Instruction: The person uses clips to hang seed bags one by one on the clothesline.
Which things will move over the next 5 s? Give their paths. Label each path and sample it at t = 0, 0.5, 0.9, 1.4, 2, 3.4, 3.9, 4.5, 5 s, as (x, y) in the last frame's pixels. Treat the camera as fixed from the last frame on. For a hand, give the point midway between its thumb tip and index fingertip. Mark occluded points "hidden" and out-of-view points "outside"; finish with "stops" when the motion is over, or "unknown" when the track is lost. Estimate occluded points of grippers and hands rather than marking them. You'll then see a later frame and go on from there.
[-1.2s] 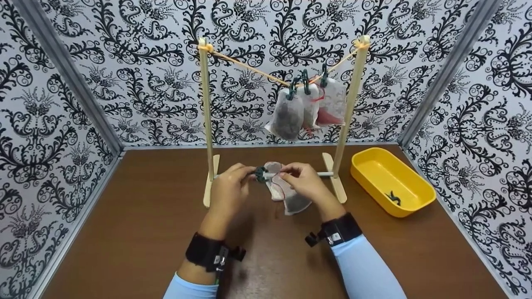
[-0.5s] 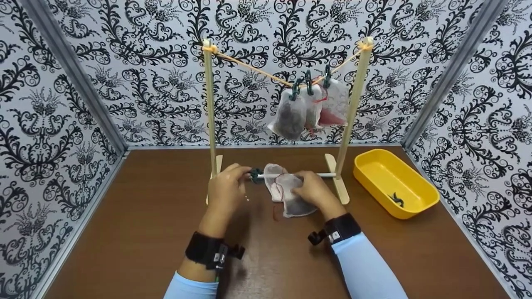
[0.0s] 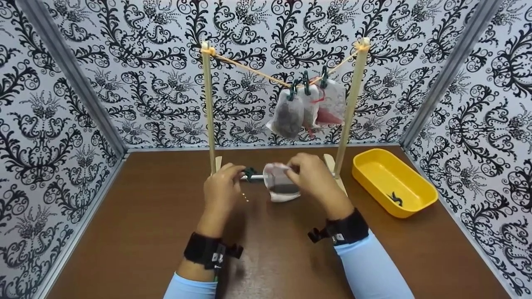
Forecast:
mesh bag of dark seeds: (282, 181) (279, 120) (280, 112) (280, 111) (282, 114) (275, 114) stops
dark green clip: (250, 174) (248, 165) (257, 107) (268, 75) (274, 86) (278, 88) stops
dark green clip: (395, 199) (395, 199) hidden hidden hidden hidden hidden (382, 176) (332, 176)
left hand: (244, 172) (244, 165) (251, 108) (264, 72) (275, 84) (218, 196) (216, 196) (216, 198) (234, 185)
right hand: (289, 172) (286, 109) (286, 94) stops

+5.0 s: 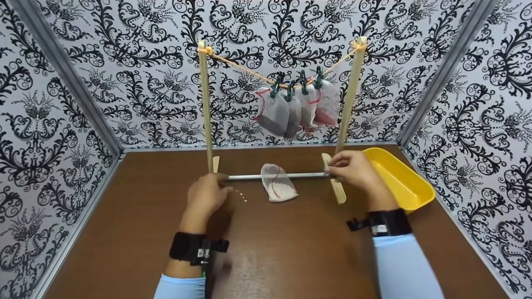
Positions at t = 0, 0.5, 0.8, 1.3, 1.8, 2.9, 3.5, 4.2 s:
mesh bag of white seeds: (278, 184) (278, 184) (278, 184) (278, 184) (278, 183) (269, 158) (268, 112) hidden
dark green clip: (330, 176) (275, 177) (269, 182) (268, 185) (252, 179) (235, 178) (231, 103) hidden
left hand: (232, 185) (262, 183) (266, 187) (263, 189) (245, 184) (226, 183) (223, 110) unknown
right hand: (327, 170) (275, 179) (271, 182) (271, 181) (281, 170) (272, 144) (271, 93) unknown

